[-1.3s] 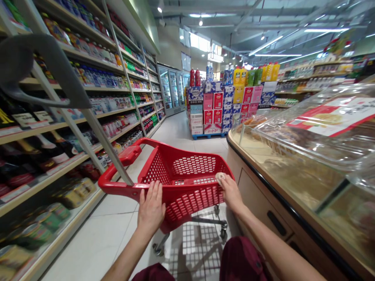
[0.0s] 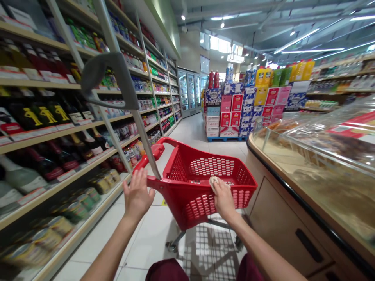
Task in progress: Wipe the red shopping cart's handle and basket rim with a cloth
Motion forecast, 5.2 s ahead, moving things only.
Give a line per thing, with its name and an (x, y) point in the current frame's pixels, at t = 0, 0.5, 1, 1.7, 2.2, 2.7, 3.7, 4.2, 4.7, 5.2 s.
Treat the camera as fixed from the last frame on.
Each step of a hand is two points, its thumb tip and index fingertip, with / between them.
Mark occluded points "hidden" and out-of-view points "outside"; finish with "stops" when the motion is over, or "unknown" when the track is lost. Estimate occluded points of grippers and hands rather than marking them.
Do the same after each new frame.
small white cloth: (214, 182) (187, 178) (170, 178) (180, 208) (202, 185) (216, 192) (239, 184) (251, 194) (250, 198) (230, 182)
left hand: (152, 188)/(150, 171) (154, 193)/(156, 175) (157, 194)/(160, 176) (153, 195)/(157, 176) (183, 197)/(187, 181) (190, 193)/(191, 179) (198, 196)/(200, 180) (196, 198)/(197, 182) (196, 200)/(197, 183) (196, 201)/(196, 184)
right hand: (218, 193)/(212, 182) (186, 190)/(179, 179) (177, 191)/(171, 180) (185, 211)/(178, 206) (209, 204)/(202, 195) (224, 201)/(215, 194) (246, 203)/(237, 191) (260, 206)/(249, 194) (260, 208)/(249, 195) (238, 203)/(229, 191)

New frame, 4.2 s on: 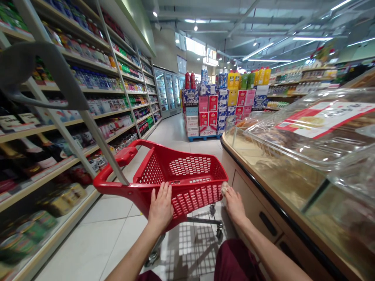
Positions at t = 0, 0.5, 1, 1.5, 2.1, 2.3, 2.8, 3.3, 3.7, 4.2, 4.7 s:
small white cloth: (224, 188) (223, 192) (204, 180) (191, 203) (176, 193) (171, 205) (167, 187) (190, 186) (211, 181) (225, 180) (220, 182)
left hand: (170, 202)/(172, 185) (170, 204)/(171, 186) (170, 205)/(171, 186) (170, 206)/(171, 187) (156, 205)/(158, 187) (152, 206)/(155, 188) (154, 208)/(155, 189) (168, 203)/(168, 188) (170, 204)/(170, 188) (170, 206)/(170, 189) (172, 207)/(170, 189)
right hand: (232, 198)/(223, 188) (231, 200)/(222, 190) (212, 199)/(203, 189) (200, 206)/(189, 199) (185, 206)/(177, 198) (177, 208)/(168, 202) (178, 200)/(168, 190) (199, 191)/(194, 178) (217, 188)/(209, 180) (226, 191)/(219, 180) (220, 194)/(214, 183)

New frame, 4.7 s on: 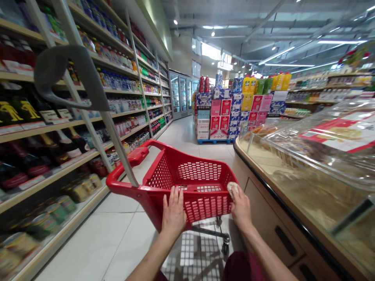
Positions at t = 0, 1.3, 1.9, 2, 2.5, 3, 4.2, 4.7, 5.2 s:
small white cloth: (232, 188) (223, 188) (202, 189) (221, 187) (224, 186) (221, 185) (233, 185) (206, 187) (201, 186)
left hand: (183, 208)/(181, 190) (183, 210)/(182, 191) (185, 211)/(184, 191) (185, 211)/(184, 191) (190, 210)/(190, 192) (187, 207)/(186, 189) (189, 211)/(188, 192) (190, 210)/(188, 192) (185, 209)/(185, 190)
right hand: (232, 201)/(226, 189) (227, 203)/(220, 190) (214, 203)/(205, 191) (225, 200)/(218, 188) (224, 199)/(217, 186) (222, 199)/(215, 187) (231, 198)/(224, 185) (217, 200)/(208, 189) (215, 197)/(205, 186)

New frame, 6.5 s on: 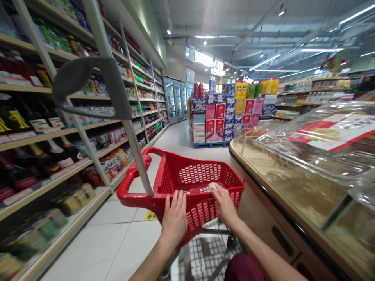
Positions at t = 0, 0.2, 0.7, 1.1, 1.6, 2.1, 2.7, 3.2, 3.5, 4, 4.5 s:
small white cloth: (213, 187) (230, 184) (194, 187) (183, 189) (128, 128) (152, 174) (177, 209) (199, 209) (206, 201) (216, 205) (237, 190)
left hand: (185, 214)/(186, 194) (186, 215)/(186, 195) (143, 208)/(142, 189) (145, 208)/(148, 190) (150, 208)/(153, 189) (146, 211)/(153, 190) (153, 208)/(154, 187) (174, 203)/(176, 188) (177, 203)/(178, 187) (183, 203)/(185, 189) (181, 205)/(183, 191)
right hand: (225, 199)/(215, 188) (231, 197)/(223, 187) (200, 200)/(190, 188) (186, 201)/(174, 190) (143, 155)/(129, 146) (161, 191)/(152, 185) (187, 217)/(177, 211) (208, 212)/(198, 204) (214, 210)/(205, 204) (225, 209)/(216, 202) (243, 204)/(236, 193)

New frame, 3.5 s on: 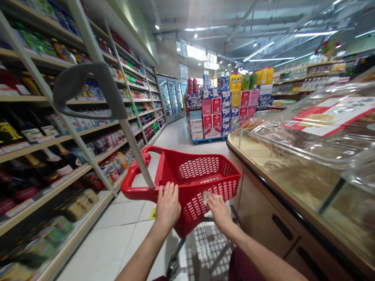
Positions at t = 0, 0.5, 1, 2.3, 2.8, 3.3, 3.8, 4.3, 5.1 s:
red shopping cart: (185, 187) (185, 189) (184, 189) (183, 191) (184, 190) (183, 191) (184, 190) (183, 192) (182, 199)
small white cloth: (206, 197) (217, 199) (236, 183) (224, 180) (237, 178) (229, 177) (210, 182) (188, 188) (144, 178)
left hand: (177, 201)/(177, 185) (183, 201)/(184, 186) (181, 203)/(182, 189) (182, 206)/(182, 189) (182, 208)/(182, 190) (182, 208)/(182, 191) (183, 209)/(182, 191) (176, 213)/(178, 193) (142, 223)/(143, 216)
right hand: (214, 205)/(205, 199) (226, 203)/(217, 196) (244, 196)/(236, 187) (235, 189)/(225, 182) (238, 188)/(229, 179) (232, 187)/(223, 179) (219, 191)/(208, 182) (202, 200)/(189, 187) (162, 197)/(137, 182)

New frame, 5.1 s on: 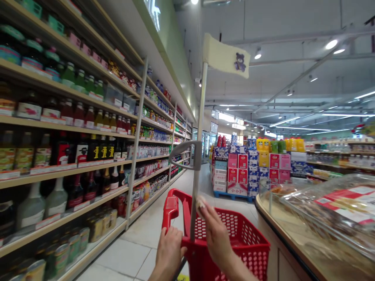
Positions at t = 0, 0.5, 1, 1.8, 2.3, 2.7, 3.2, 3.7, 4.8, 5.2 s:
red shopping cart: (216, 238) (210, 236) (208, 253) (206, 256) (204, 258) (208, 260) (209, 260) (206, 264) stops
small white cloth: (200, 204) (217, 248) (233, 250) (229, 245) (218, 242) (227, 246) (224, 243) (203, 237) (206, 244) (178, 243)
left hand: (183, 246)/(183, 242) (204, 273)/(201, 245) (219, 254)/(218, 241) (228, 252)/(229, 240) (214, 247)/(216, 233) (226, 257)/(231, 247) (223, 252)/(226, 241) (207, 251)/(215, 242) (212, 250)/(214, 239) (186, 243)/(190, 233)
right hand: (207, 223)/(199, 204) (223, 260)/(212, 248) (247, 268)/(226, 249) (241, 244)/(236, 247) (232, 240)/(230, 222) (241, 245)/(240, 224) (246, 244)/(244, 223) (245, 247)/(242, 227) (249, 245)/(248, 225) (249, 250)/(247, 227)

